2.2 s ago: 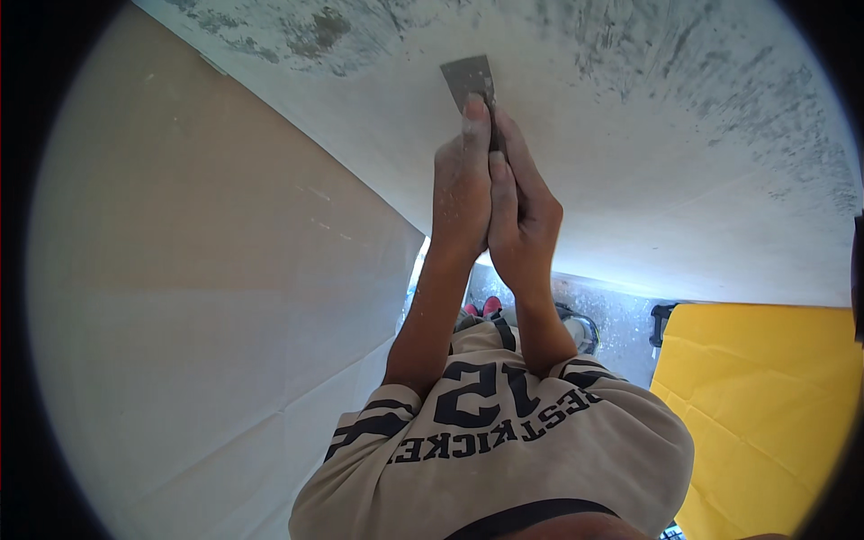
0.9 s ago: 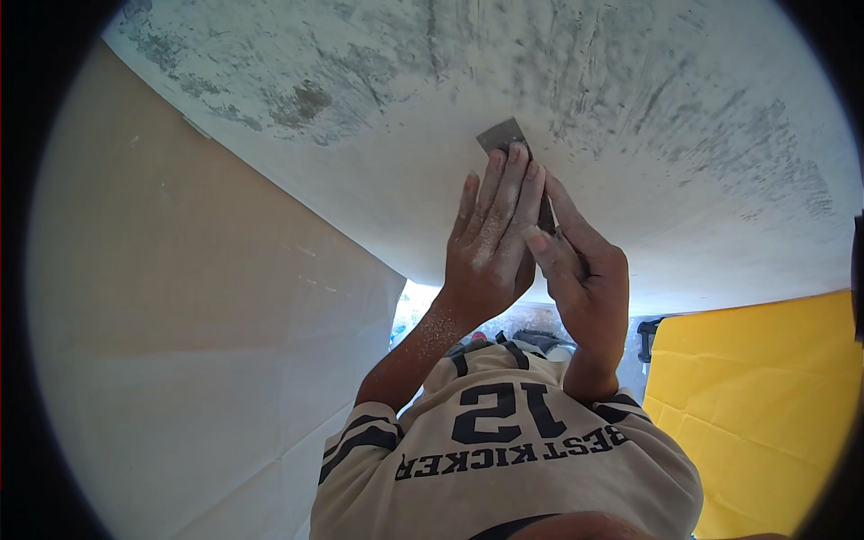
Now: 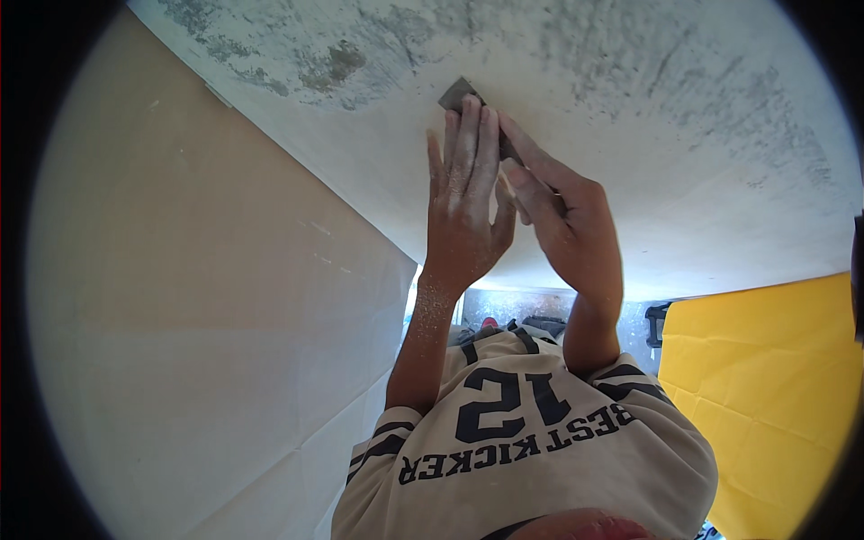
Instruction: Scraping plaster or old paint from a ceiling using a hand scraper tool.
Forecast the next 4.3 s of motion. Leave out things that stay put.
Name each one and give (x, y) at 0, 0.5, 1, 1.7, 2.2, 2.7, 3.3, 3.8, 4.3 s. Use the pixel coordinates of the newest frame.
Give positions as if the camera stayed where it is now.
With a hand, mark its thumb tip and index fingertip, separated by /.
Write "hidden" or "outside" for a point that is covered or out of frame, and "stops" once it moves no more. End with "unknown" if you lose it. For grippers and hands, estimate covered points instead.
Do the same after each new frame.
metal hand scraper: (498, 142) (527, 144) (502, 157) (481, 151) (466, 151) (473, 147) (474, 157) (468, 169) (453, 159)
left hand: (499, 180)/(486, 116) (462, 118)/(505, 112) (469, 105)/(510, 131) (450, 104)/(494, 144) (430, 106)/(477, 143) (436, 95)/(481, 132) (437, 104)/(484, 141) (437, 120)/(479, 155) (418, 110)/(461, 143)
right hand: (512, 176)/(507, 126) (549, 177)/(535, 131) (537, 206)/(510, 170) (506, 204)/(498, 194) (498, 204)/(489, 201) (501, 198)/(486, 193) (497, 204)/(484, 199) (493, 211)/(478, 206) (480, 199)/(466, 195)

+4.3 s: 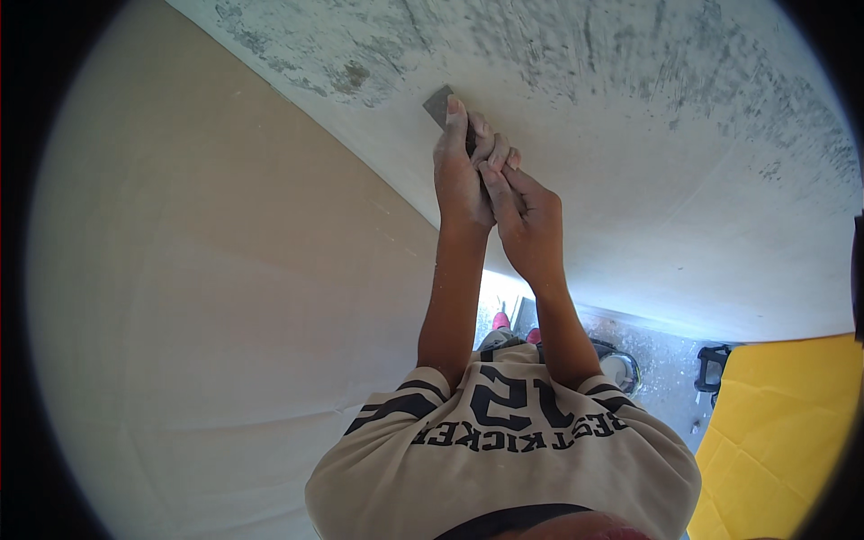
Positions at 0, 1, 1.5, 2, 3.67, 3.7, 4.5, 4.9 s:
metal hand scraper: (473, 146) (499, 147) (516, 156) (529, 164) (525, 162) (525, 165) (545, 171) (550, 156)
left hand: (443, 106)/(478, 133) (464, 102)/(505, 139) (481, 107)/(522, 147) (500, 113)/(538, 157) (489, 111)/(533, 158) (492, 111)/(536, 159) (506, 113)/(551, 163) (511, 102)/(554, 157)
right hand: (494, 180)/(487, 179) (520, 193)/(512, 185) (534, 202)/(525, 195) (540, 208)/(538, 203) (539, 211)/(534, 223) (539, 210)/(536, 222) (558, 215)/(553, 218) (564, 211)/(563, 206)

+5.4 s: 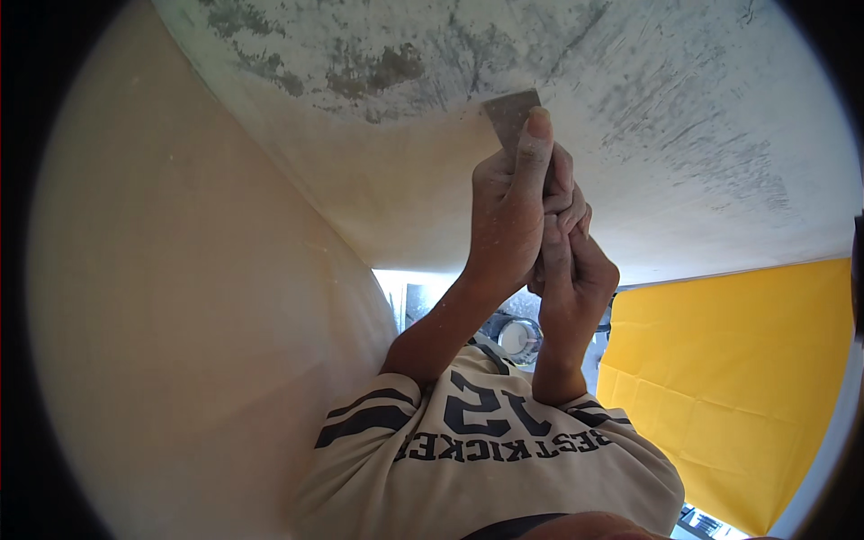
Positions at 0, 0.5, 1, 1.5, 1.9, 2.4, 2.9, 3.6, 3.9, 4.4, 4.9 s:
metal hand scraper: (543, 180) (548, 179) (552, 181) (557, 177) (552, 197) (530, 217) (517, 234) (503, 200) (501, 204) (511, 222) (520, 232)
left hand: (527, 115)/(553, 185) (538, 111)/(567, 180) (538, 106)/(572, 177) (536, 108)/(575, 178) (529, 150)/(577, 197) (508, 157)/(558, 183) (496, 179)/(543, 206) (486, 141)/(529, 174) (476, 140)/(525, 173) (491, 156)/(533, 189) (500, 165)/(543, 202)
right hand: (543, 229)/(532, 223) (550, 224)/(538, 218) (555, 226)/(539, 222) (562, 234)/(550, 227) (567, 245)/(552, 233) (538, 257)/(543, 196) (517, 275)/(514, 226) (500, 237)/(493, 217) (497, 240)/(491, 217) (508, 252)/(509, 213) (519, 257)/(534, 202)

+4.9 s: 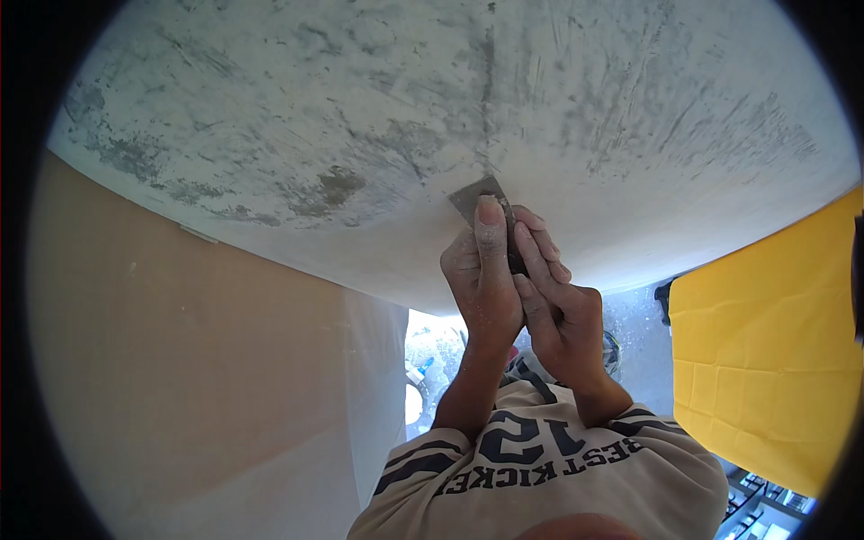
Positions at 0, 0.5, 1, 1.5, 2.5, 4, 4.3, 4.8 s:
metal hand scraper: (513, 254) (517, 252) (519, 251) (517, 251) (528, 246) (520, 215) (509, 206) (512, 210)
left hand: (474, 200)/(530, 220) (473, 199)/(533, 219) (475, 199)/(535, 219) (473, 200)/(533, 217) (479, 193)/(547, 215) (461, 162)/(538, 182) (446, 157)/(527, 174) (451, 160)/(531, 176)
right hand: (522, 276)/(520, 223) (528, 284)/(520, 231) (527, 280)/(522, 225) (526, 276)/(522, 221) (544, 275)/(531, 225) (539, 256)/(527, 212) (534, 250)/(519, 216) (541, 254)/(526, 210)

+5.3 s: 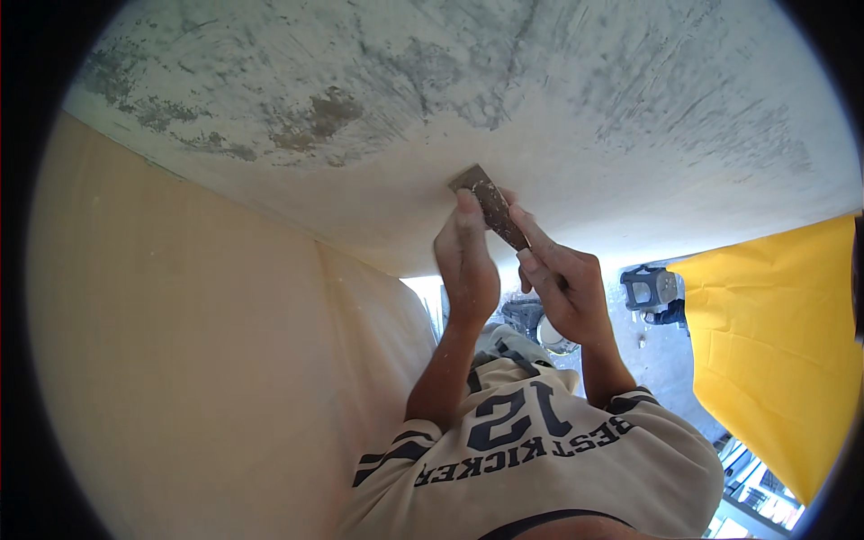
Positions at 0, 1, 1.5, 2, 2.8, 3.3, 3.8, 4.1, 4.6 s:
metal hand scraper: (509, 229) (496, 176) (501, 182) (492, 161) (495, 176) (487, 179) (492, 185) stops
left hand: (458, 204)/(495, 207) (438, 142)/(514, 136) (467, 135)/(500, 171) (462, 122)/(495, 165) (465, 139)/(497, 181) (460, 142)/(493, 183) (460, 141)/(493, 186) (453, 133)/(495, 183) (453, 131)/(495, 182)
right hand: (528, 259)/(521, 208) (517, 207)/(516, 144) (520, 207)/(518, 148) (517, 194)/(501, 140) (510, 210)/(499, 160) (508, 213)/(497, 160) (510, 219)/(497, 168) (514, 207)/(499, 155) (514, 206)/(500, 154)

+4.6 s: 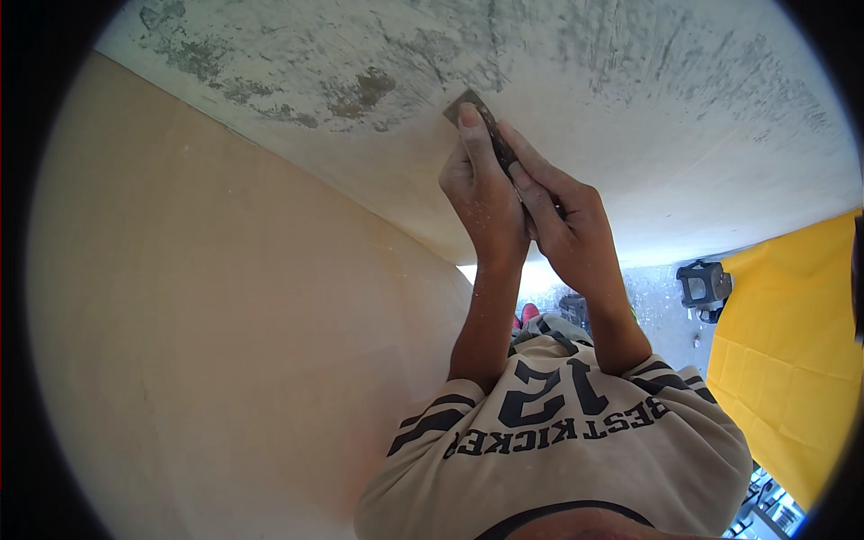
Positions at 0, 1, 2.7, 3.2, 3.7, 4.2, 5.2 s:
metal hand scraper: (504, 153) (495, 147) (487, 148) (486, 153) (483, 144) (492, 145) (541, 153)
left hand: (461, 114)/(506, 155) (451, 109)/(499, 152) (440, 109)/(497, 149) (447, 120)/(496, 150) (441, 109)/(495, 139) (451, 106)/(499, 141) (498, 111)/(541, 146)
right hand: (524, 175)/(508, 130) (515, 176)/(499, 127) (519, 182)/(501, 132) (521, 183)/(500, 140) (517, 176)/(496, 133) (520, 170)/(501, 126) (565, 178)/(548, 132)

